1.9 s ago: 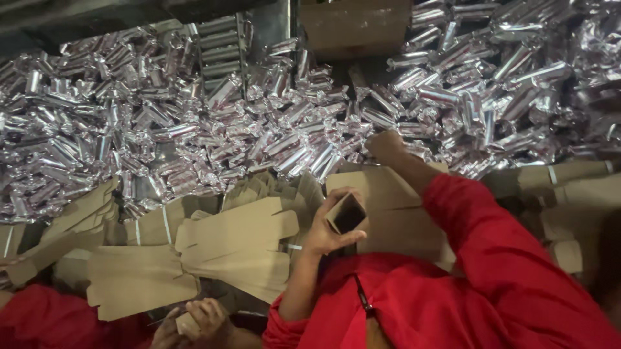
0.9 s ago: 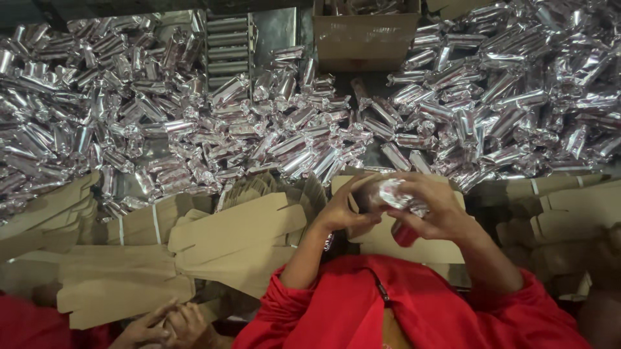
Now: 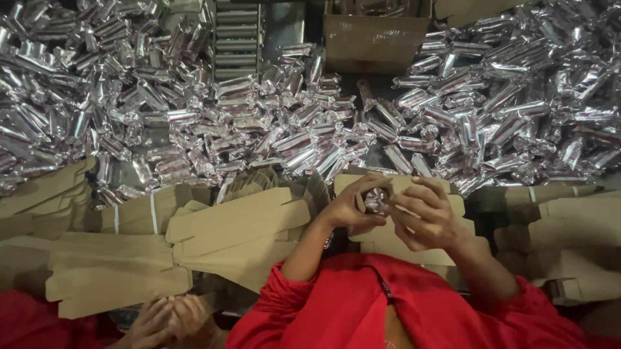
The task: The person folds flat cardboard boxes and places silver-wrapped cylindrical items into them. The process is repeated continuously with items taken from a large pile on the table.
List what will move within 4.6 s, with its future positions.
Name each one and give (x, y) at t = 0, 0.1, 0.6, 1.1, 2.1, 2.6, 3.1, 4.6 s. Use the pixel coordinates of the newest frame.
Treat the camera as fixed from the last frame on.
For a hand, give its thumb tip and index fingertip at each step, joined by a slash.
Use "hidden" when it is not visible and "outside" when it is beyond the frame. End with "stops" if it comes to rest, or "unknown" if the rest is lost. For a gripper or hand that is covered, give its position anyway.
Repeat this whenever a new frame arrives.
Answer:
small brown cardboard box: (374, 202) (374, 201) (373, 200) (374, 200) (378, 186) (378, 195) (374, 194) hidden
silver-wrapped cylinder: (376, 200) (375, 199) (374, 197) (374, 198) (382, 186) hidden hidden hidden
left hand: (383, 226)/(391, 181) (385, 225)/(394, 182) (383, 226)/(392, 174) (385, 223)/(393, 175) (387, 209)/(376, 184) (387, 204)/(367, 175) (385, 202)/(362, 170) (373, 209)/(359, 183)
right hand: (394, 216)/(386, 208) (382, 213)/(384, 202) (381, 206)/(384, 204) (393, 213)/(376, 199) (396, 174)/(380, 168) (377, 201)/(373, 180) (374, 194)/(370, 180) unknown

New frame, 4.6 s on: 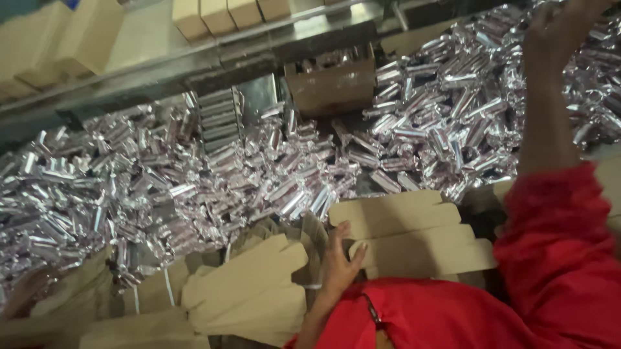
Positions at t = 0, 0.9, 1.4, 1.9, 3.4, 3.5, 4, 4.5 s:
small brown cardboard box: (393, 213) (389, 215) (342, 206) (348, 229) (345, 239) (344, 240) (352, 249) (355, 250)
left hand: (364, 245)/(344, 222) (339, 243)/(326, 230) (362, 253)/(317, 218) (376, 254)/(313, 225) (367, 261)/(321, 235) (367, 263)/(319, 238) (365, 262)/(339, 239) (366, 257)/(333, 237)

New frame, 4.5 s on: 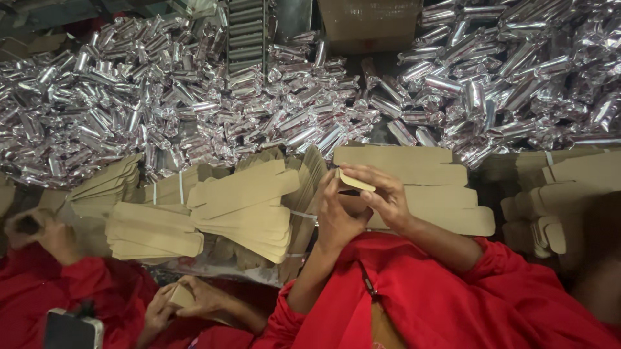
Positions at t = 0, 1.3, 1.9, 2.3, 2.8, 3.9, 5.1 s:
small brown cardboard box: (355, 190) (360, 177) (381, 216) (362, 197) (356, 188) (368, 179) (371, 179)
silver-wrapped cylinder: hidden hidden hidden hidden (500, 117) (401, 173) (370, 176)
left hand: (370, 202)/(338, 176) (371, 212)/(337, 164) (389, 256)/(403, 200) (367, 213)/(368, 177) (355, 197)/(357, 173) (361, 184)/(384, 156) (363, 186)/(389, 159)
right hand: (362, 192)/(348, 172) (374, 165)/(374, 154) (359, 179)/(360, 173) (459, 100)/(485, 73) (512, 116)/(512, 104) (377, 165)/(382, 143) (391, 175)/(395, 153)

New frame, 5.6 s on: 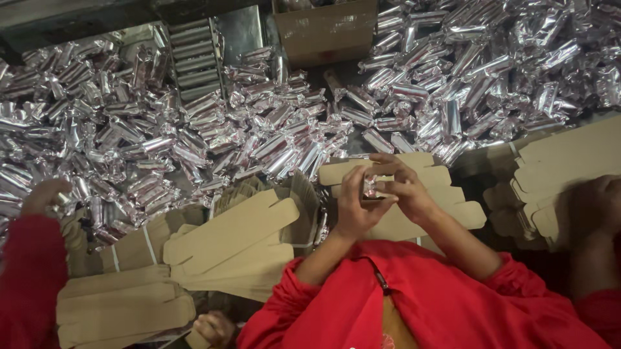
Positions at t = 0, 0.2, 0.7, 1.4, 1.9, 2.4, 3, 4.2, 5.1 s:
small brown cardboard box: (375, 188) (383, 180) (380, 182) (373, 181) (525, 15) hidden hidden hidden hidden
small brown cardboard box: (388, 170) (388, 170) (388, 170) (388, 170) (388, 170) (388, 170) (389, 167) (366, 142) (371, 158)
left hand: (396, 200)/(365, 167) (396, 199)/(377, 173) (389, 196)/(368, 170) (381, 197)/(353, 165) (370, 191)/(344, 165) (375, 195)/(357, 169) (361, 185)/(344, 165) (368, 191)/(331, 163) (391, 184)/(355, 144)
right hand: (383, 185)/(377, 166) (388, 181)/(382, 161) (379, 187)/(375, 165) (375, 191)/(371, 177) (572, 55)/outside unknown

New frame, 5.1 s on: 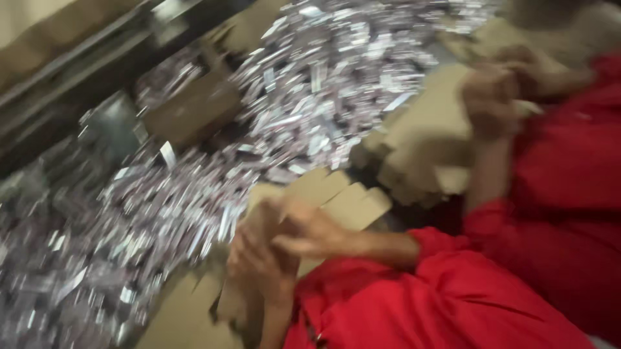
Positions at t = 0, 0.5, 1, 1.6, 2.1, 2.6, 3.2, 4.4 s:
small brown cardboard box: (262, 228) (277, 207) (277, 220) (277, 244) (274, 254) (267, 261) (260, 266) (264, 255)
left hand: (294, 238)/(238, 226) (293, 219)/(249, 208) (296, 236)/(272, 226) (307, 251)/(278, 235) (307, 252)/(271, 245) (298, 246)/(258, 245) (293, 248)/(252, 246) (294, 240)/(249, 229)
right hand: (280, 243)/(267, 205) (272, 224)/(273, 215) (283, 225)/(290, 222) (283, 240)/(265, 228) (286, 244)/(268, 236) (280, 252)/(263, 239) (282, 258)/(263, 245) (283, 256)/(275, 249)

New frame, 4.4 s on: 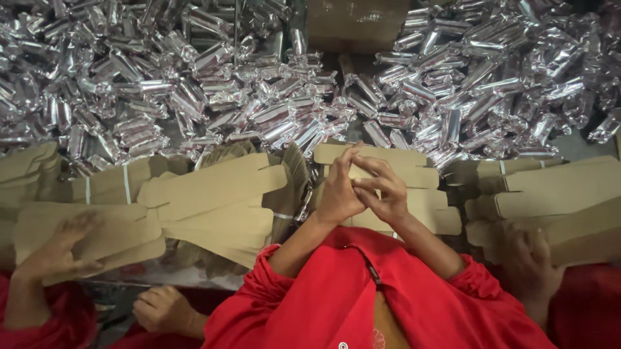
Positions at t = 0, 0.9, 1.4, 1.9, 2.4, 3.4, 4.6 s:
small brown cardboard box: (361, 177) (392, 208) (377, 180) (361, 171) (362, 168) (349, 178) (379, 165)
silver-wrapped cylinder: hidden hidden hidden hidden (463, 123) (362, 171) hidden
left hand: (373, 187)/(356, 146) (385, 233)/(409, 180) (387, 209)/(386, 162) (376, 200)/(369, 164) (374, 194)/(360, 149) (371, 201)/(367, 140) (385, 187)/(366, 155)
right hand: (354, 191)/(356, 180) (378, 171)/(375, 171) (429, 119)/(441, 102) (463, 111)/(473, 110) (463, 100)/(472, 87) (352, 176)/(357, 166) (380, 167)/(371, 144)

